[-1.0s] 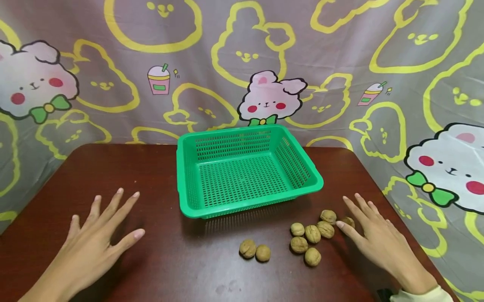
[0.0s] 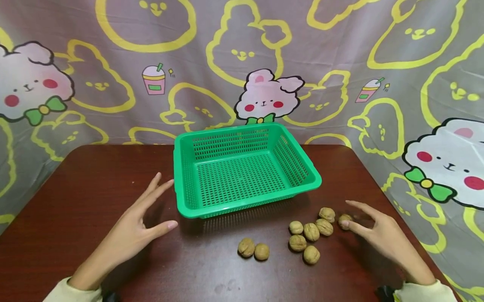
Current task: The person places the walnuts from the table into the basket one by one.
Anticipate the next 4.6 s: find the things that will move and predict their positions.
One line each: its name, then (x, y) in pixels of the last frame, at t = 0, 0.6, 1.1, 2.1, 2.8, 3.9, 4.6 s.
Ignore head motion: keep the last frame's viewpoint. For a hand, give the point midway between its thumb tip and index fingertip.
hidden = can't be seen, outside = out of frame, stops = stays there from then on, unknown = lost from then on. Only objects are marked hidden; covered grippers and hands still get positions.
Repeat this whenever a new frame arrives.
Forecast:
brown walnut: (346, 221) (345, 221) (345, 221) (293, 174) (217, 152) (208, 195) (206, 194)
right hand: (344, 213) (343, 219) (342, 220) (293, 173) (218, 152) (206, 194) (214, 179)

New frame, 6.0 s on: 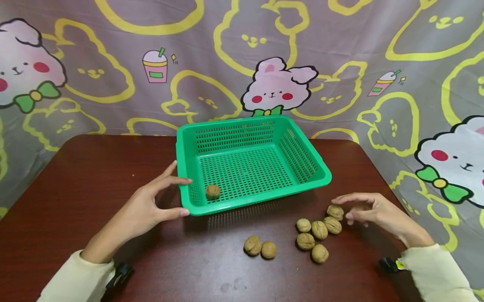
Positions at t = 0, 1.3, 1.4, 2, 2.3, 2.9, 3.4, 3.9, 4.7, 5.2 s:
brown walnut: (335, 212) (336, 205) (334, 204) (285, 176) (253, 154) (208, 137) (204, 166) (211, 172) stops
right hand: (342, 208) (336, 204) (333, 204) (284, 176) (251, 154) (207, 136) (201, 164) (208, 173) (214, 162) (265, 159)

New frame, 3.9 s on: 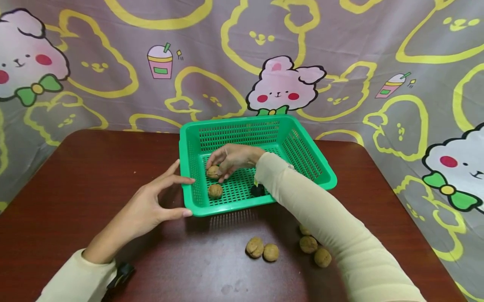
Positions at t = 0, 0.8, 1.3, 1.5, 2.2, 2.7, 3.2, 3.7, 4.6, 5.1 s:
brown walnut: (337, 229) (337, 229) (337, 229) (337, 229) (337, 229) (337, 228) (339, 225) (323, 192) (219, 129) (208, 147)
right hand: (211, 172) (218, 162) (270, 160) (303, 184) (345, 223) (336, 227) (337, 222) (322, 189) (219, 124) (204, 143)

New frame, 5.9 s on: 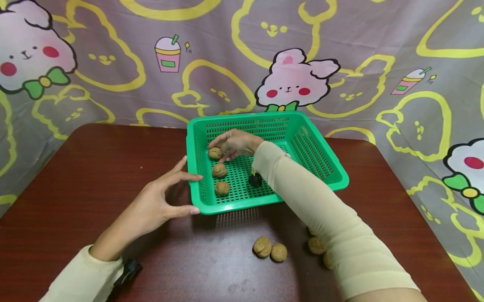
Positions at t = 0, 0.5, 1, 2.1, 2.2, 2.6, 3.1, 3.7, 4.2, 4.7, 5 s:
brown walnut: (333, 235) (333, 235) (333, 235) (333, 235) (333, 235) (334, 234) (334, 222) (291, 155) (257, 143) (245, 169) (244, 178)
right hand: (212, 150) (223, 137) (283, 148) (337, 233) (336, 234) (332, 235) (334, 222) (294, 157) (259, 141) (245, 168) (244, 176)

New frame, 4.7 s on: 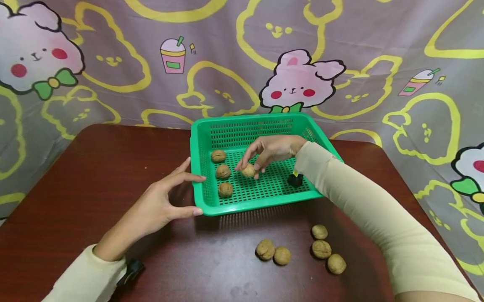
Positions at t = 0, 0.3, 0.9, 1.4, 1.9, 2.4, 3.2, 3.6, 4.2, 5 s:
brown walnut: (248, 170) (247, 179) (246, 186) stops
small pale walnut: (319, 232) (319, 232) (319, 232) (319, 232) (319, 232) (319, 232) (320, 232) (320, 232) (319, 229) (257, 137)
right hand: (249, 169) (248, 177) (246, 183) (251, 160) (311, 180) (339, 230) (323, 232) (321, 235) (323, 231) (256, 133)

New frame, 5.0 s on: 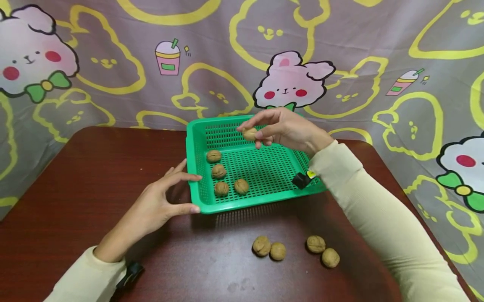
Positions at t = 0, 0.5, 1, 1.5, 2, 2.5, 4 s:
small pale walnut: (250, 133) (238, 145) (239, 165) stops
right hand: (250, 131) (235, 144) (236, 165) (236, 164) (252, 139) (320, 186) (332, 257)

